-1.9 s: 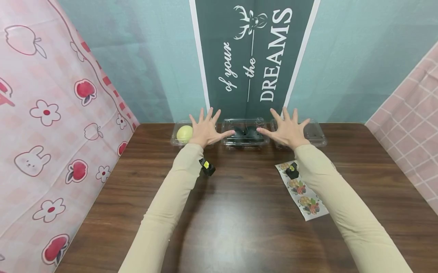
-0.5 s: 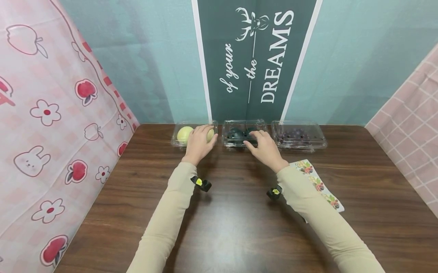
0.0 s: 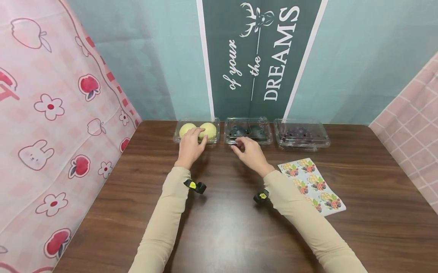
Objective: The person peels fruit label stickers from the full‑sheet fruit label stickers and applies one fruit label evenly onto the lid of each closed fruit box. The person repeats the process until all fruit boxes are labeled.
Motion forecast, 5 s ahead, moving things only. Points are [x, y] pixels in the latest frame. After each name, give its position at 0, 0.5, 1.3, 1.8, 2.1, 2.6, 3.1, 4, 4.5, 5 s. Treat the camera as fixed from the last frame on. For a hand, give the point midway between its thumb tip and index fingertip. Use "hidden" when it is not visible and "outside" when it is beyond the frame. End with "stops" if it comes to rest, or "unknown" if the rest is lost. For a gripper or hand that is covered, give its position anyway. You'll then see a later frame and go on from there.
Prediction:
left hand: [209, 132] [196, 131] [179, 132] [174, 136] [173, 136] [175, 137] [175, 137] [174, 142] [173, 146] [173, 141]
right hand: [238, 144] [227, 148] [223, 149] [221, 147] [220, 145] [219, 142] [219, 141] [218, 148] [219, 152] [220, 148]

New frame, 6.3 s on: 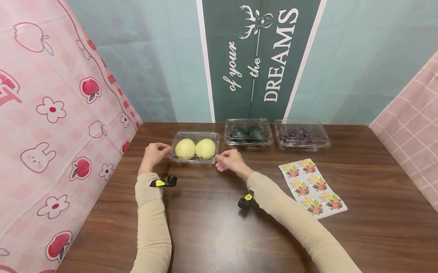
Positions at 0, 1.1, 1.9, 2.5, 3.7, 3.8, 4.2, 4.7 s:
clear plastic box with two yellow fruits: [195, 147] [195, 151] [196, 157] [196, 158] [203, 162] [205, 162] [209, 162] [214, 163]
left hand: [172, 149] [172, 147] [173, 152] [174, 153] [182, 155] [183, 156] [187, 156] [192, 157]
right hand: [219, 159] [221, 157] [222, 163] [223, 162] [232, 164] [233, 164] [238, 165] [243, 165]

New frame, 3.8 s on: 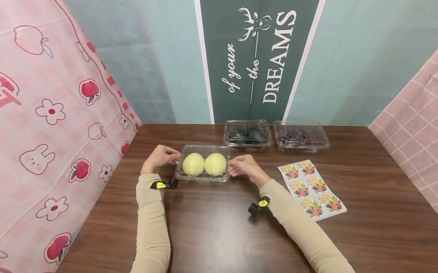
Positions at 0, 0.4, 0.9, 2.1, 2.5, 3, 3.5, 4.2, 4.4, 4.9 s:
clear plastic box with two yellow fruits: [204, 163] [208, 163] [213, 165] [227, 166] [234, 165] [241, 165] [246, 165] [250, 165] stops
left hand: [182, 157] [186, 157] [191, 159] [206, 159] [213, 159] [219, 158] [224, 158] stops
right hand: [232, 165] [237, 166] [242, 166] [258, 169] [265, 167] [273, 165] [277, 164] [283, 163] [289, 161] [313, 163]

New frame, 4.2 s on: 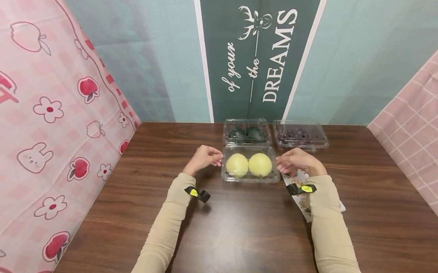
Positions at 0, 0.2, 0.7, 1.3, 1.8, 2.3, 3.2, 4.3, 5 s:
white sheet of fruit label stickers: [309, 189] [309, 189] [309, 189] [310, 189] [310, 189] [305, 185] [303, 165] [304, 149] [292, 153]
colorful fruit label sticker: [289, 171] [289, 171] [289, 171] [290, 171] [289, 172] [288, 168] [289, 148] [289, 136] [275, 140]
left hand: [227, 157] [227, 157] [225, 156] [224, 155] [223, 154] [222, 154] [223, 152] [240, 145] [238, 143]
right hand: [282, 163] [289, 160] [312, 162] [320, 166] [316, 168] [318, 165] [320, 147] [325, 136] [312, 137]

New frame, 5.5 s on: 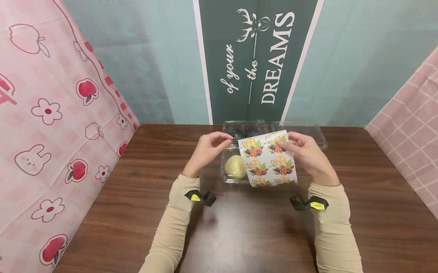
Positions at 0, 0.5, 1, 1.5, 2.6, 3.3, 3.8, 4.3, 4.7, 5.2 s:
white sheet of fruit label stickers: [268, 159] [261, 159] [259, 160] [260, 161] [257, 162] [256, 163] [260, 162] [263, 162] stops
left hand: [236, 141] [241, 143] [243, 144] [247, 146] [244, 143] [244, 146] [245, 147] [249, 149] stops
right hand: [282, 142] [276, 142] [275, 141] [272, 144] [267, 148] [266, 148] [268, 144] [272, 142] stops

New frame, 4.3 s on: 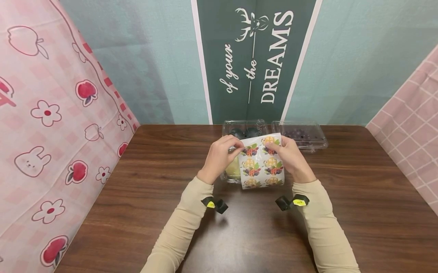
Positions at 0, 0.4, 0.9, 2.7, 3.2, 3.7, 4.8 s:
white sheet of fruit label stickers: [262, 162] [263, 162] [264, 163] hidden [315, 178] [312, 175] [310, 178]

